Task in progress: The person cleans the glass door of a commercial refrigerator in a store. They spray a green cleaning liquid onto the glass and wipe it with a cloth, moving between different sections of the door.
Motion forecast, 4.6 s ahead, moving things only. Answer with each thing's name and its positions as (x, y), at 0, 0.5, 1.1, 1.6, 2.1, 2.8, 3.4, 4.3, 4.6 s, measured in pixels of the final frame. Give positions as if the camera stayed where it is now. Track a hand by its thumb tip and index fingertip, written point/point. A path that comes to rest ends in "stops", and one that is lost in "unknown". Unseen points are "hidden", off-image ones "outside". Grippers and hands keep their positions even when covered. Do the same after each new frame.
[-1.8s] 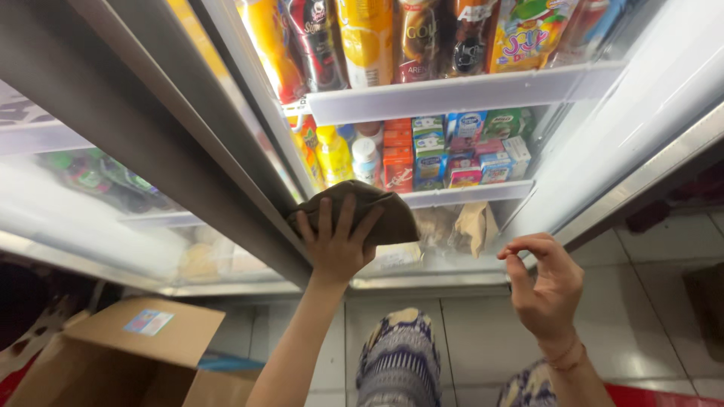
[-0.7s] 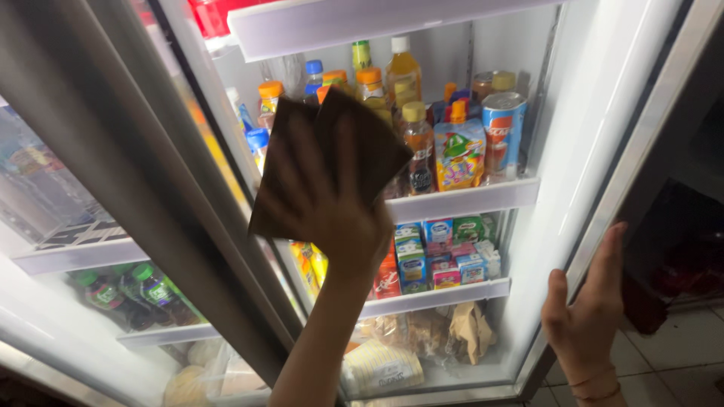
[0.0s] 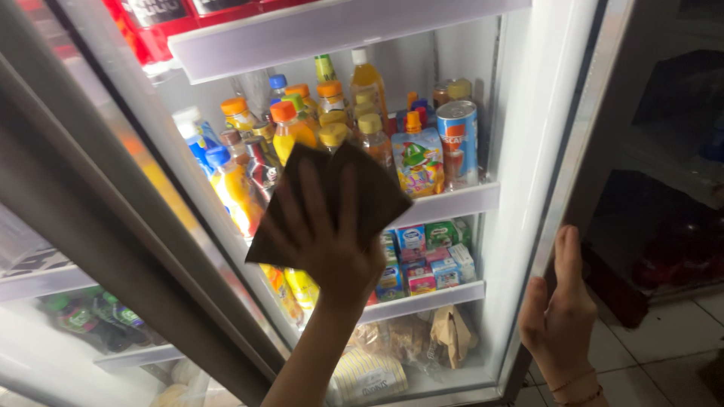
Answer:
olive-brown cloth: (328, 203) (424, 334) (539, 242) (394, 325) (390, 370) (337, 374) (380, 389) (430, 365) (473, 358)
left hand: (369, 223)/(349, 179) (422, 341)/(458, 324) (558, 259)/(596, 232) (409, 329)/(424, 310) (404, 376)/(426, 360) (351, 383)/(365, 367) (386, 390)/(398, 372) (436, 369)/(448, 357) (482, 358)/(492, 344)
right hand: (541, 274)/(579, 230) (597, 298)/(591, 259) (599, 378)/(617, 340) (527, 404)/(529, 376) outside/(491, 386) outside/(461, 399) outside/(477, 392) (514, 402)/(512, 387) (522, 398)/(522, 385)

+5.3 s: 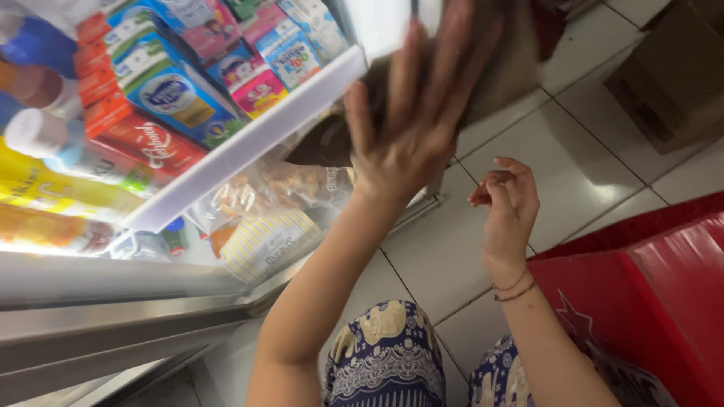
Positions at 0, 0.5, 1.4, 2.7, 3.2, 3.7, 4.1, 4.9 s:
olive-brown cloth: (424, 90) (396, 193) (20, 201) (286, 267) (350, 238) (487, 273) outside hidden
left hand: (425, 100)/(463, 48) (407, 206)/(416, 182) (100, 258)/(27, 229) (305, 269)/(305, 250) (365, 249)/(375, 226) (467, 284)/(487, 253) (712, 321)/(692, 272) unknown
right hand: (494, 179)/(494, 161) (501, 185)/(505, 170) (353, 262)/(342, 259) (362, 254)/(349, 254) (391, 248)/(371, 249) (524, 255)/(515, 239) outside unknown

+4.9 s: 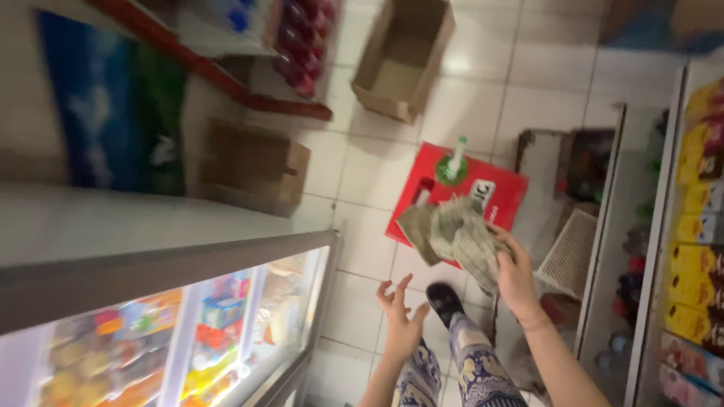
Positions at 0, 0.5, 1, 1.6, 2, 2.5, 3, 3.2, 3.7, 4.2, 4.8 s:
green checked cloth: (466, 237) (369, 355) outside hidden hidden hidden hidden hidden hidden hidden hidden
left hand: (427, 308)/(409, 276) outside/(252, 377) outside unknown
right hand: (501, 252)/(486, 240) (440, 361)/(410, 335) outside unknown

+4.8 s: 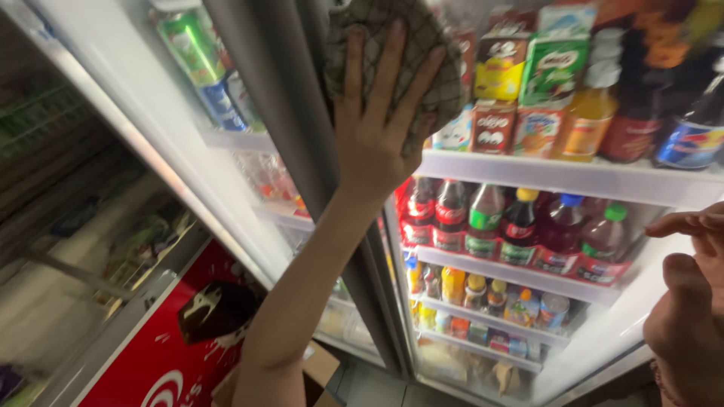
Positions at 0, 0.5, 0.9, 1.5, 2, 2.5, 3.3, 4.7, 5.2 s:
green checked cloth: (393, 68) (429, 287) (479, 216) (580, 225) (622, 205) (660, 288) outside (420, 246) (418, 326)
left hand: (420, 112)/(431, 74) (430, 299)/(455, 293) (498, 242)/(518, 226) (584, 259)/(614, 247) (614, 265)/(654, 253) (660, 334)/(712, 322) outside (436, 269)/(442, 260) (427, 342)/(437, 330)
right hand: (679, 261)/(688, 237) (616, 296)/(625, 273) (630, 309)/(644, 291) (685, 349)/(703, 336) outside outside outside (507, 387)/(511, 378) (488, 406)/(492, 396)

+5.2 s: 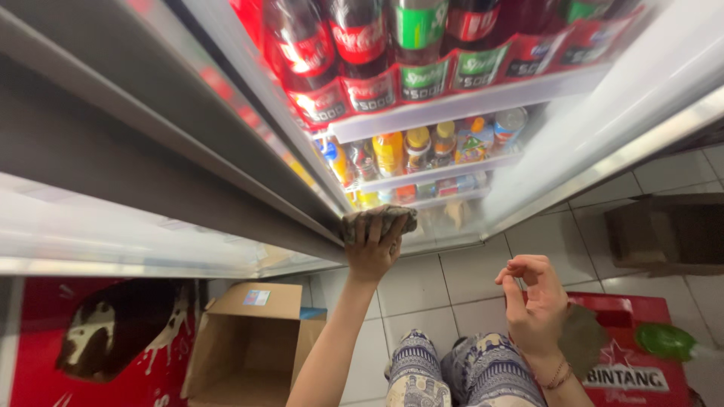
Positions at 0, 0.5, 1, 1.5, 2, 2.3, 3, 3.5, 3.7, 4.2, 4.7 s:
green checked cloth: (379, 223) (388, 230) (392, 226) (426, 235) (471, 204) (402, 219) (472, 194) (523, 211) (494, 225) (465, 231) (428, 226)
left hand: (396, 234)/(403, 217) (411, 234)/(407, 224) (412, 220)/(406, 213) (439, 237)/(454, 237) (476, 213)/(494, 206) (420, 216)/(421, 210) (479, 204)/(495, 198) (518, 225)/(535, 219) (486, 240)/(500, 233) (467, 242)/(484, 234) (434, 234)/(447, 229)
right hand: (507, 276)/(511, 265) (466, 228)/(473, 218) (469, 230)/(487, 210) (469, 228)/(486, 209) (474, 231)/(487, 212) (503, 243)/(512, 225) (535, 241)/(551, 228) (544, 247)/(556, 237) (532, 250)/(543, 240) (495, 252)/(501, 242) (465, 256)/(469, 245)

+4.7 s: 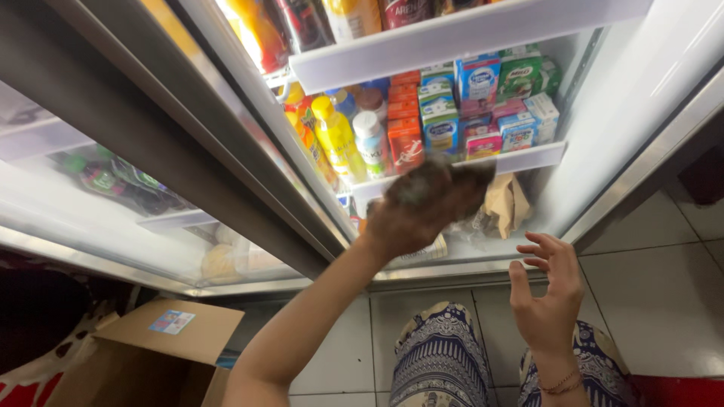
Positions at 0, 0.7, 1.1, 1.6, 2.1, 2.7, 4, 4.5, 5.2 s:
green checked cloth: (436, 192) (375, 238) (406, 273) (448, 252) (487, 192) (543, 188) (542, 259) (478, 275) (414, 281)
left hand: (449, 211)/(476, 196) (387, 244)/(406, 232) (414, 274)/(445, 274) (456, 264)/(478, 255) (491, 222)/(516, 213) (549, 224)/(576, 209) (550, 277)/(577, 265) (484, 280)/(512, 273) (423, 287)/(445, 277)
right hand: (518, 261)/(527, 236) (487, 271)/(490, 248) (491, 290)/(491, 269) (519, 284)/(521, 267) (544, 288)/(549, 273) (596, 285)/(590, 273) (613, 295)/(609, 284) (565, 290)/(559, 279) (501, 291)/(495, 281)

